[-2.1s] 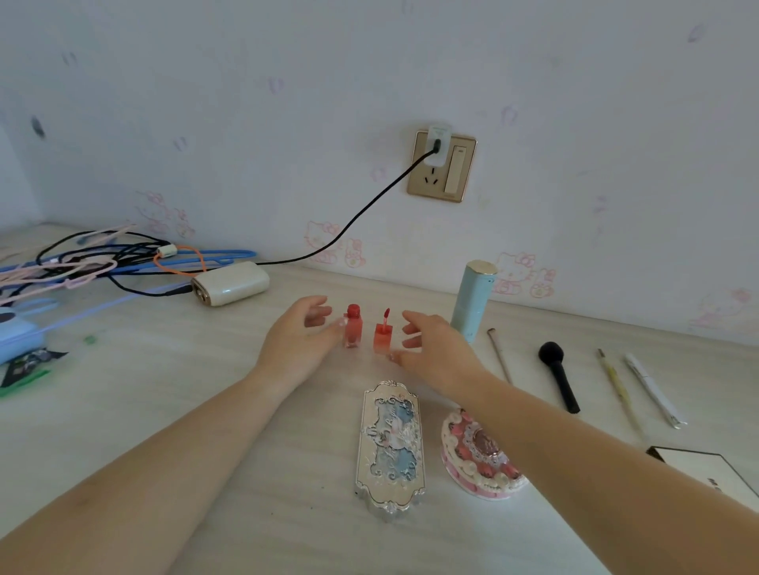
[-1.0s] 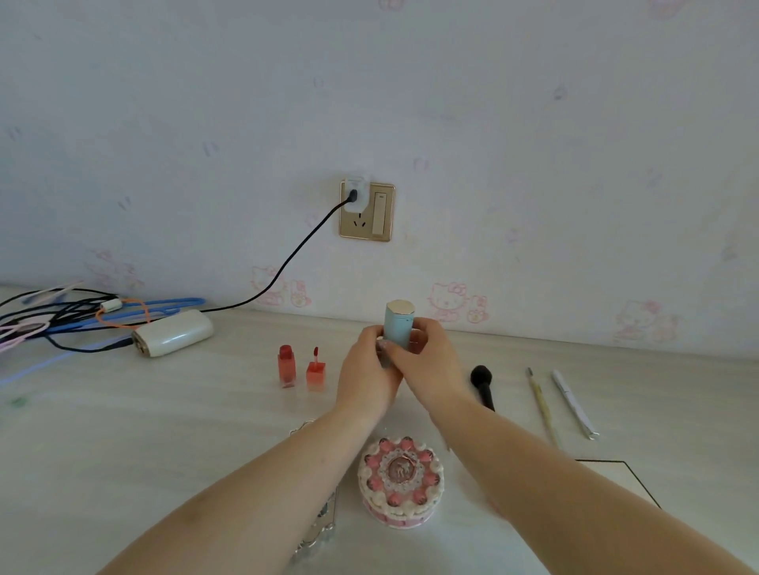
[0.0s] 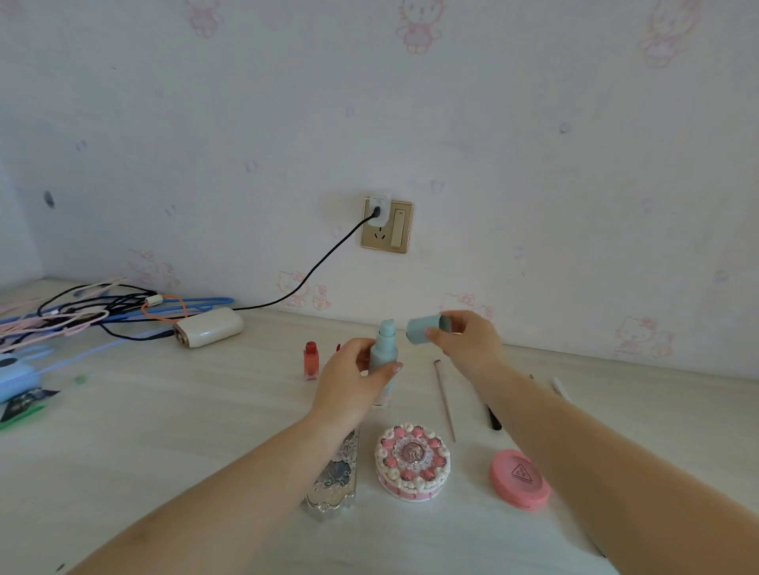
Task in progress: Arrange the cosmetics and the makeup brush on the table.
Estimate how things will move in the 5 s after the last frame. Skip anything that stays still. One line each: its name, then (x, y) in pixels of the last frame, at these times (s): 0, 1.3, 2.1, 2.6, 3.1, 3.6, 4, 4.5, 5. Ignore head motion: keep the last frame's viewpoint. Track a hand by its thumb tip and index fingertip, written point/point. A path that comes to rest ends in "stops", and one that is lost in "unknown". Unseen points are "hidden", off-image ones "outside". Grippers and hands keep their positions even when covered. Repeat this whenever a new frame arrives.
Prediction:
light blue bottle cap: (427, 328) (399, 373) stops
thin pink eyeshadow brush: (445, 400) (445, 400) (446, 429) (449, 385) (477, 372) (321, 527) (306, 524) (318, 528) (318, 528)
left hand: (398, 359)/(384, 342) (413, 385)/(379, 321) (450, 399)/(444, 378) (454, 392)/(442, 367) (452, 392)/(461, 411) (258, 542)/(281, 544) (239, 540)/(249, 537) (272, 511)/(287, 478) (477, 410)/(468, 380)
right hand: (425, 326)/(436, 317) (452, 385)/(458, 339) (482, 391)/(489, 358) (473, 376)/(480, 354) (511, 358)/(512, 360) (376, 560)/(376, 557) (360, 545)/(353, 542) (404, 512)/(395, 503) (535, 405)/(514, 387)

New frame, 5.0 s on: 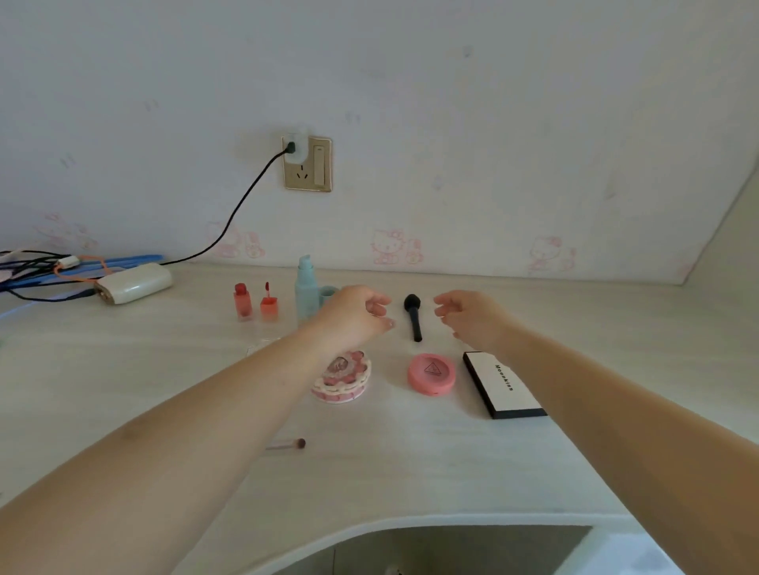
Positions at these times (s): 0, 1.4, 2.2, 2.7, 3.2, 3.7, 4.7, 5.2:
black powder brush: (414, 317) (322, 385) (244, 458) (252, 461) stops
yellow slim makeup pencil: (460, 318) (460, 318) (460, 318) (460, 318) (460, 318) (457, 327) (449, 286) (390, 361)
left hand: (394, 321)/(389, 299) (274, 410)/(291, 388) (182, 480)/(196, 461) (186, 448)/(191, 434) (430, 332)/(436, 314) (456, 321)/(457, 302) (412, 305)/(419, 287) (327, 380)/(334, 360)
right hand: (446, 313)/(431, 302) (338, 398)/(332, 379) (249, 474)/(249, 450) (279, 433)/(293, 405) (506, 316)/(501, 300) (461, 305)/(451, 301) (440, 283)/(440, 281) (367, 360)/(371, 355)

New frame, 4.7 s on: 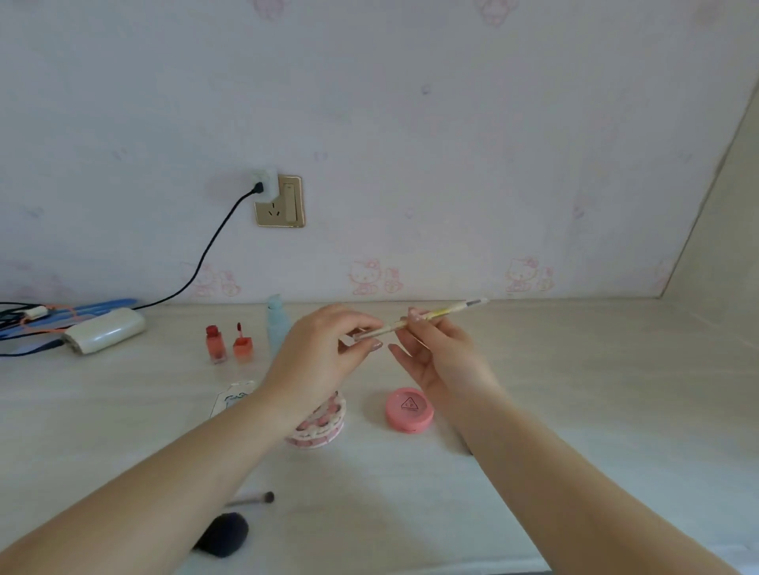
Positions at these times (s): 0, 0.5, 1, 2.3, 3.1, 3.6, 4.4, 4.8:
yellow slim makeup pencil: (417, 319) (338, 419) (273, 474) outside (166, 571) stops
left hand: (378, 343)/(384, 323) (267, 442)/(282, 416) (180, 516)/(216, 471) outside outside outside/(123, 566) (424, 363)/(424, 350) (446, 339)/(468, 322)
right hand: (405, 317)/(405, 316) (316, 414)/(319, 409) (246, 476)/(252, 454) outside (201, 574)/(192, 554) (206, 569)/(198, 530) (478, 370)/(475, 354) (463, 351)/(472, 340)

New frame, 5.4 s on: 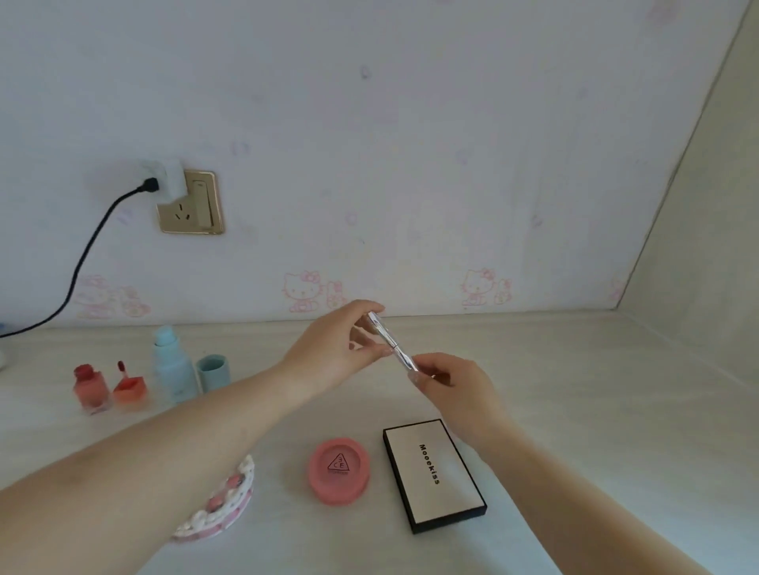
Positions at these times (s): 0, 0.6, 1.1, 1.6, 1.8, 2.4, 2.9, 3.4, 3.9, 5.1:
silver mascara tube: (393, 343) (187, 415) outside outside outside outside outside outside outside outside
silver mascara cap: (409, 364) (216, 364) outside outside outside outside outside outside outside outside
ornate silver eyeshadow palette: (96, 510) (96, 510) (96, 510) (96, 510) (96, 510) (96, 510) (96, 510) (96, 510) (96, 510) (57, 508)
left hand: (393, 348)/(391, 309) (180, 458)/(184, 430) outside outside outside outside outside outside outside (38, 525)/(81, 483)
right hand: (412, 368)/(403, 363) (217, 459)/(219, 428) outside outside outside outside outside outside outside outside/(68, 475)

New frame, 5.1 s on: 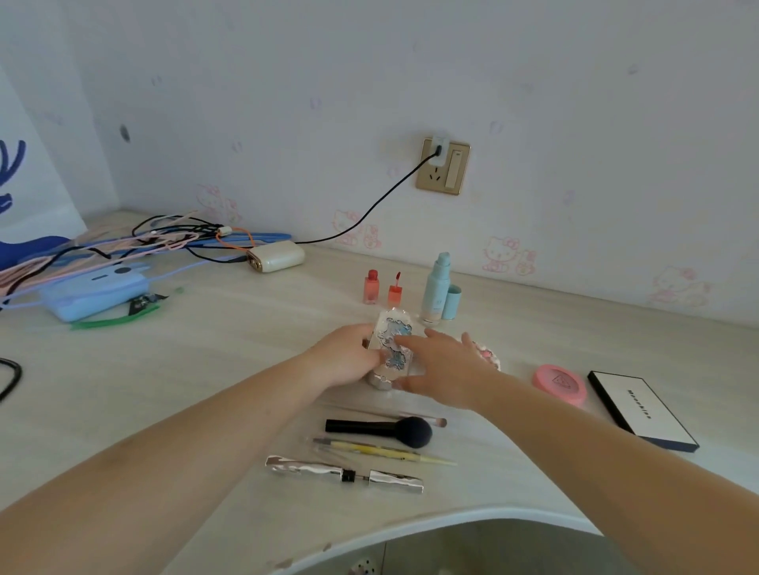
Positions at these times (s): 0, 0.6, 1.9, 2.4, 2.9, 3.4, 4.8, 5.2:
ornate silver eyeshadow palette: (390, 346) (394, 329) (556, 301) (542, 328) (540, 329) (567, 321) stops
cake-shaped pink compact: (484, 354) (484, 354) (484, 354) (484, 354) (484, 354) (484, 354) (520, 306) (537, 311)
left hand: (386, 351)/(396, 338) (378, 289)/(392, 293) (539, 295)/(550, 284) (522, 313)/(533, 310) (530, 304)/(528, 304) (455, 319)/(452, 307) (531, 282)/(551, 291) (546, 287)/(569, 312)
right hand: (390, 378)/(392, 331) (404, 356)/(397, 294) (598, 277)/(576, 296) (570, 300)/(555, 318) (575, 298)/(561, 320) (499, 325)/(495, 287) (518, 310)/(516, 268) (545, 301)/(519, 288)

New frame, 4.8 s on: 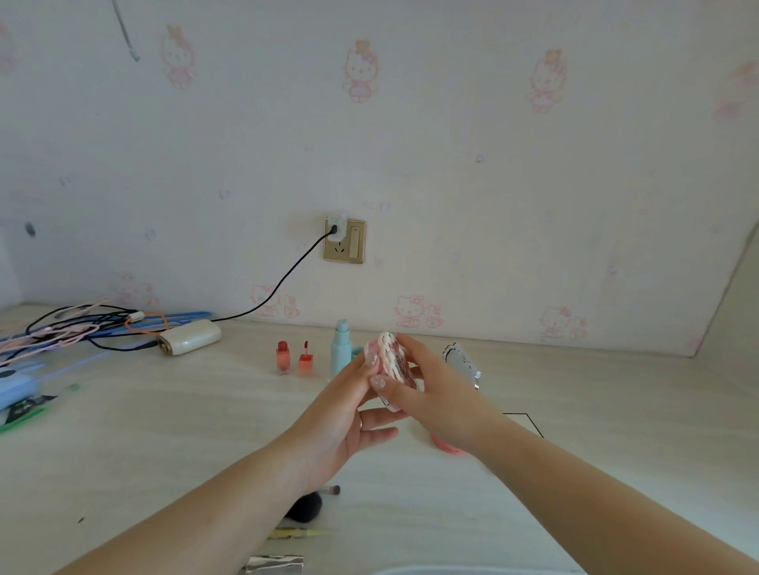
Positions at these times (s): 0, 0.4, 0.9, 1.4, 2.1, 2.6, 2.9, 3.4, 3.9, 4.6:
cake-shaped pink compact: (387, 368) (399, 370) (351, 389) (277, 409) (263, 424) stops
round pink blush compact: (444, 445) (444, 445) (444, 445) (444, 445) (444, 445) (444, 445) (444, 445) (452, 422) (423, 392) (393, 425)
left hand: (382, 347)/(407, 352) (392, 351)/(423, 369) (317, 368)/(334, 362) (285, 437)/(275, 409) (276, 444)/(248, 419) (336, 427)/(333, 404) (433, 452)/(422, 403) (449, 446)/(433, 380) (423, 387)/(415, 362) (390, 413)/(385, 387)
right hand: (368, 374)/(382, 333) (387, 364)/(379, 353) (413, 341)/(398, 360) (346, 368)/(331, 378) (319, 370)/(310, 384) (437, 375)/(425, 367) (465, 437)/(464, 392) (446, 433)/(447, 396) (426, 389)/(403, 389) (408, 399)/(400, 402)

